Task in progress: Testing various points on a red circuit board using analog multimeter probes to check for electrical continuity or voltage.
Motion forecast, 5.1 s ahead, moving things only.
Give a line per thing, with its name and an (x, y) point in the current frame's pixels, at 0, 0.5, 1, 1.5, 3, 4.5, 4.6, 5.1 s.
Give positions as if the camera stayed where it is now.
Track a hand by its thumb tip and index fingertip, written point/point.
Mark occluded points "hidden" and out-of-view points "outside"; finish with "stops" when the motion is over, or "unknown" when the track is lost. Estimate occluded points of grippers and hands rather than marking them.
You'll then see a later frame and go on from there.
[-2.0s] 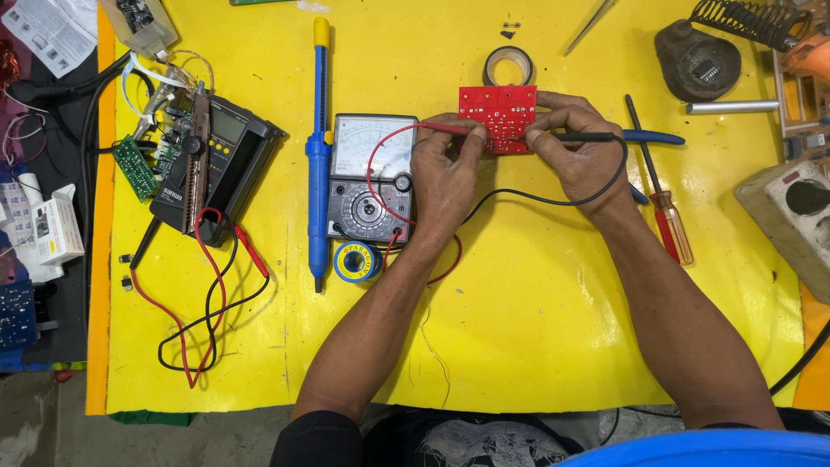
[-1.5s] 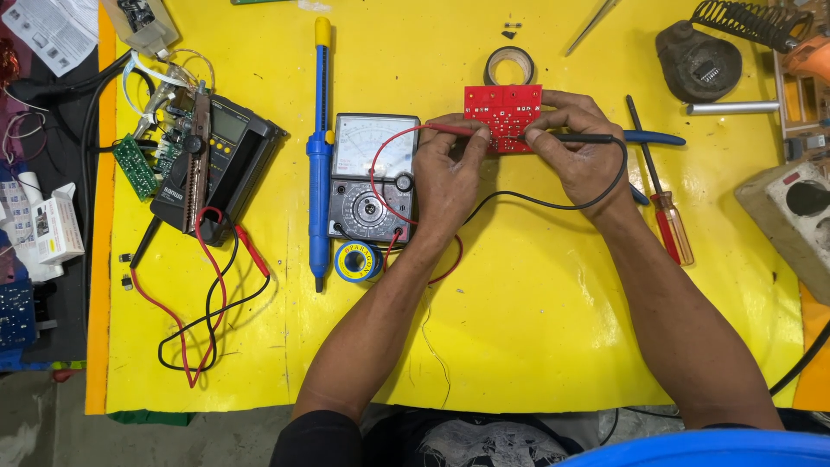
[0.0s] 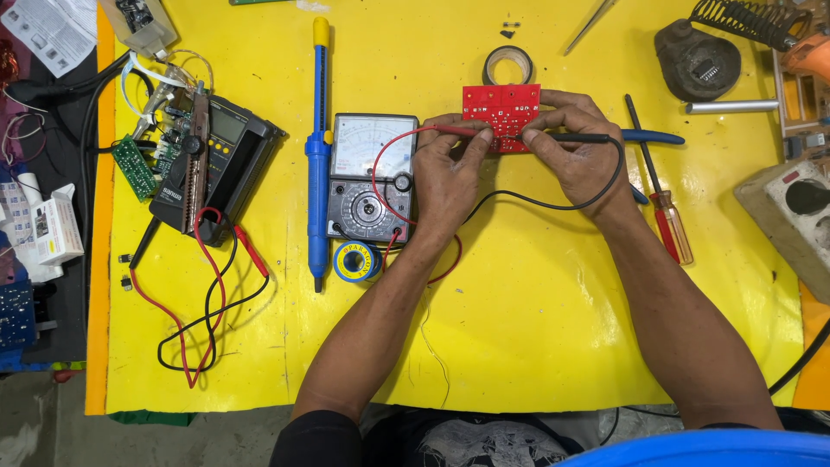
left hand: (486, 136)/(486, 126) (486, 135)/(486, 125) (477, 130)/(482, 124) (470, 128)/(475, 123) (471, 129)/(475, 120) stops
right hand: (529, 130)/(532, 125) (529, 128)/(531, 125) (529, 128)/(531, 125) (530, 128)/(532, 126) (526, 132)/(527, 127) (519, 142)/(523, 133) stops

